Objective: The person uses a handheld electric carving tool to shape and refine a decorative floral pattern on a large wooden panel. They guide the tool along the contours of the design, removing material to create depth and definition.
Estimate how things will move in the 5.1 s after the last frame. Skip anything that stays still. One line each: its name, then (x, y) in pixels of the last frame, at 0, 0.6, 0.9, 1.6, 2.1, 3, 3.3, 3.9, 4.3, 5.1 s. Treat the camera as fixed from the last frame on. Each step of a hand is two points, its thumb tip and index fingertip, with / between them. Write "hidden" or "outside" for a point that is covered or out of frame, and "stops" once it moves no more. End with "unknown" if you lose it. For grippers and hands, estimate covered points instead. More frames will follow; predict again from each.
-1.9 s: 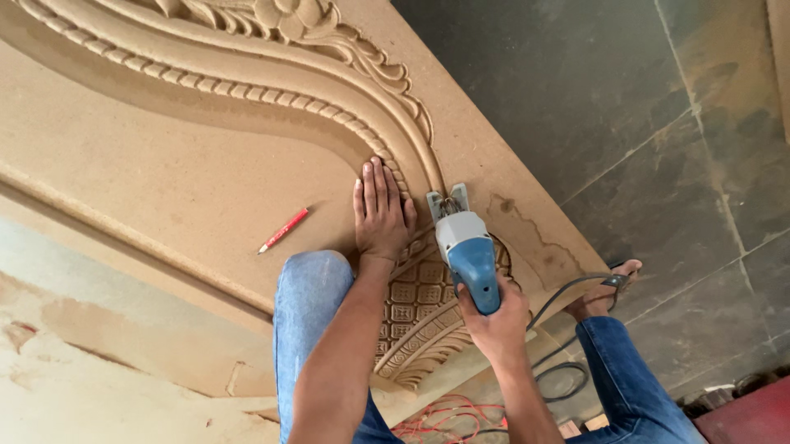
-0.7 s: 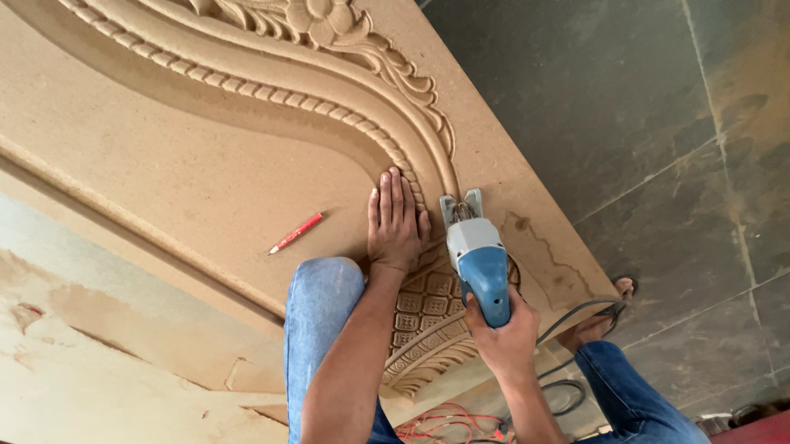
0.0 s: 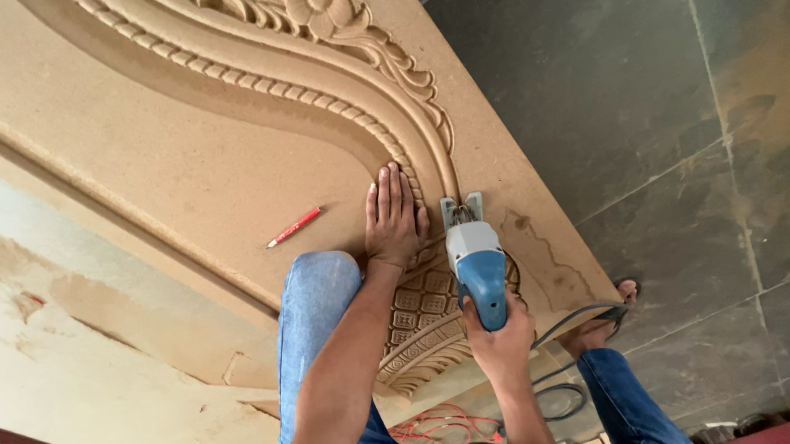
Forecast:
blue and grey electric jigsaw: (476, 260) (475, 250) (475, 247) (472, 238) (461, 241) (471, 232) (465, 230) (468, 232) (468, 221) (467, 215)
left hand: (421, 208)/(400, 174) (422, 207)/(399, 174) (421, 208)/(400, 174) (383, 171)/(358, 131) (316, 124)/(289, 70) (311, 110)/(282, 56) (341, 135)/(359, 90) (338, 116)/(355, 63) stops
right hand: (466, 299)/(479, 300) (464, 290)/(473, 287) (465, 287)/(475, 285) (463, 277)/(474, 273) (450, 286)/(467, 278) (459, 280)/(474, 269) (454, 280)/(470, 268) (455, 280)/(473, 274) (454, 269)/(471, 261) (456, 263)/(470, 256)

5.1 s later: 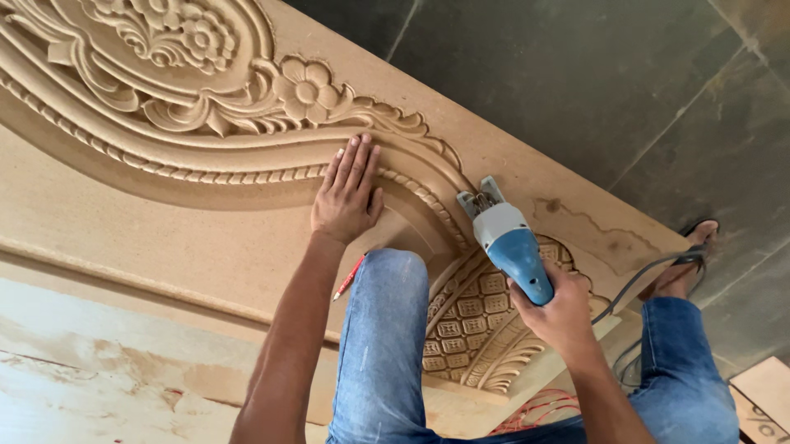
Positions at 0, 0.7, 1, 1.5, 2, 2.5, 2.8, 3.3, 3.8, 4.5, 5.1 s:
blue and grey electric jigsaw: (507, 239) (512, 244) (507, 239) (506, 235) (506, 234) (506, 233) (504, 231) (502, 228) (501, 225) (497, 220) (493, 215)
right hand: (511, 284)/(522, 274) (518, 295)/(527, 283) (513, 289)/(521, 276) (512, 283)/(521, 273) (514, 281)/(523, 273) (513, 278)/(524, 267) (512, 276)/(520, 267) (510, 273)/(520, 261) (509, 272)/(521, 263) (508, 268)/(512, 255) (505, 266)/(507, 251)

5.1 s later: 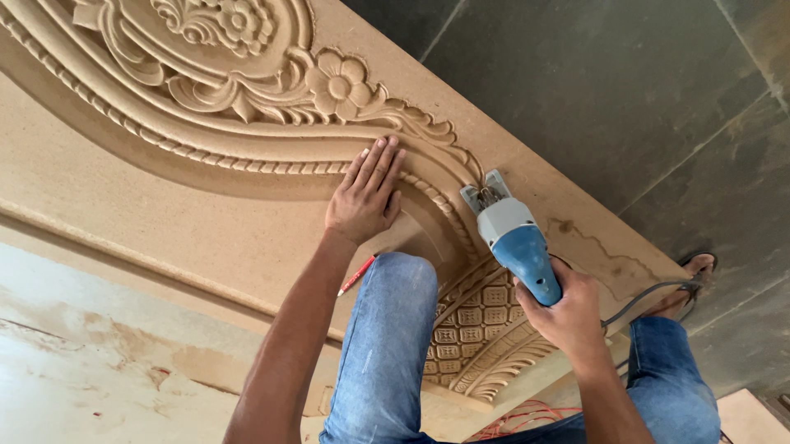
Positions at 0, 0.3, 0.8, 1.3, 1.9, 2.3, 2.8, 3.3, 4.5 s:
blue and grey electric jigsaw: (512, 236) (512, 234) (508, 230) (521, 251) (514, 239) (511, 228) stops
right hand: (519, 287)/(523, 273) (516, 284)/(523, 271) (511, 279)/(523, 270) (522, 299)/(534, 290) (516, 288)/(528, 279) (511, 276)/(528, 268) (501, 279)/(513, 272) (496, 273)/(508, 270) (496, 270)/(507, 269)

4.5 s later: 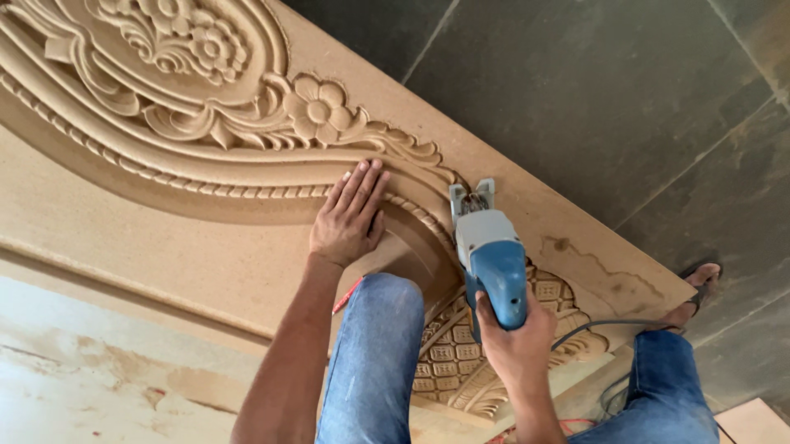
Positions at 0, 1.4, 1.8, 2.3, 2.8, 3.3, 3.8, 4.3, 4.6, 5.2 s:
blue and grey electric jigsaw: (491, 250) (488, 247) (487, 244) (485, 239) (485, 253) (487, 246) (491, 241) (488, 238) stops
right hand: (481, 297)/(493, 295) (480, 293)/(495, 288) (480, 288)/(496, 276) (476, 285)/(488, 282) (479, 298)/(492, 292) (480, 292)/(492, 287) (489, 289)/(507, 281) (488, 286)/(506, 279) (489, 284)/(506, 275) (486, 284)/(504, 271)

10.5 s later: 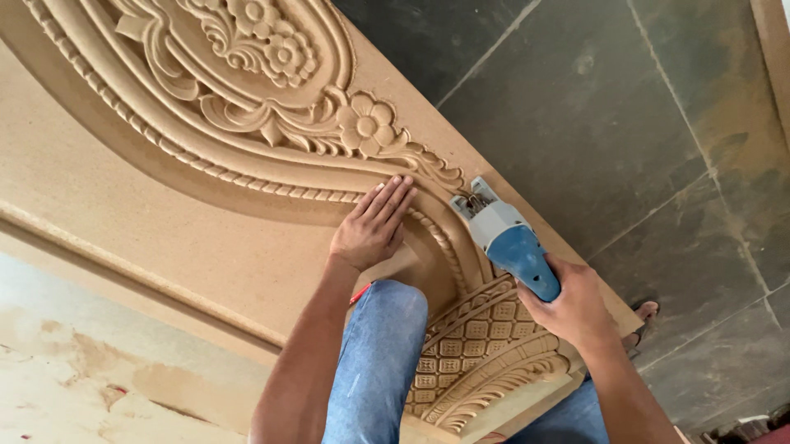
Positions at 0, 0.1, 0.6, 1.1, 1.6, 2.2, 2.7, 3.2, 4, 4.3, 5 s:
right hand: (519, 284)/(531, 270) (518, 284)/(531, 272) (521, 280)/(537, 268) (520, 279)/(536, 268) (522, 280)/(535, 263) (530, 278)/(538, 258) (531, 270)/(541, 253) (529, 269)/(542, 253) (531, 264)/(541, 247) (531, 264)/(541, 247) (532, 272)/(540, 256)

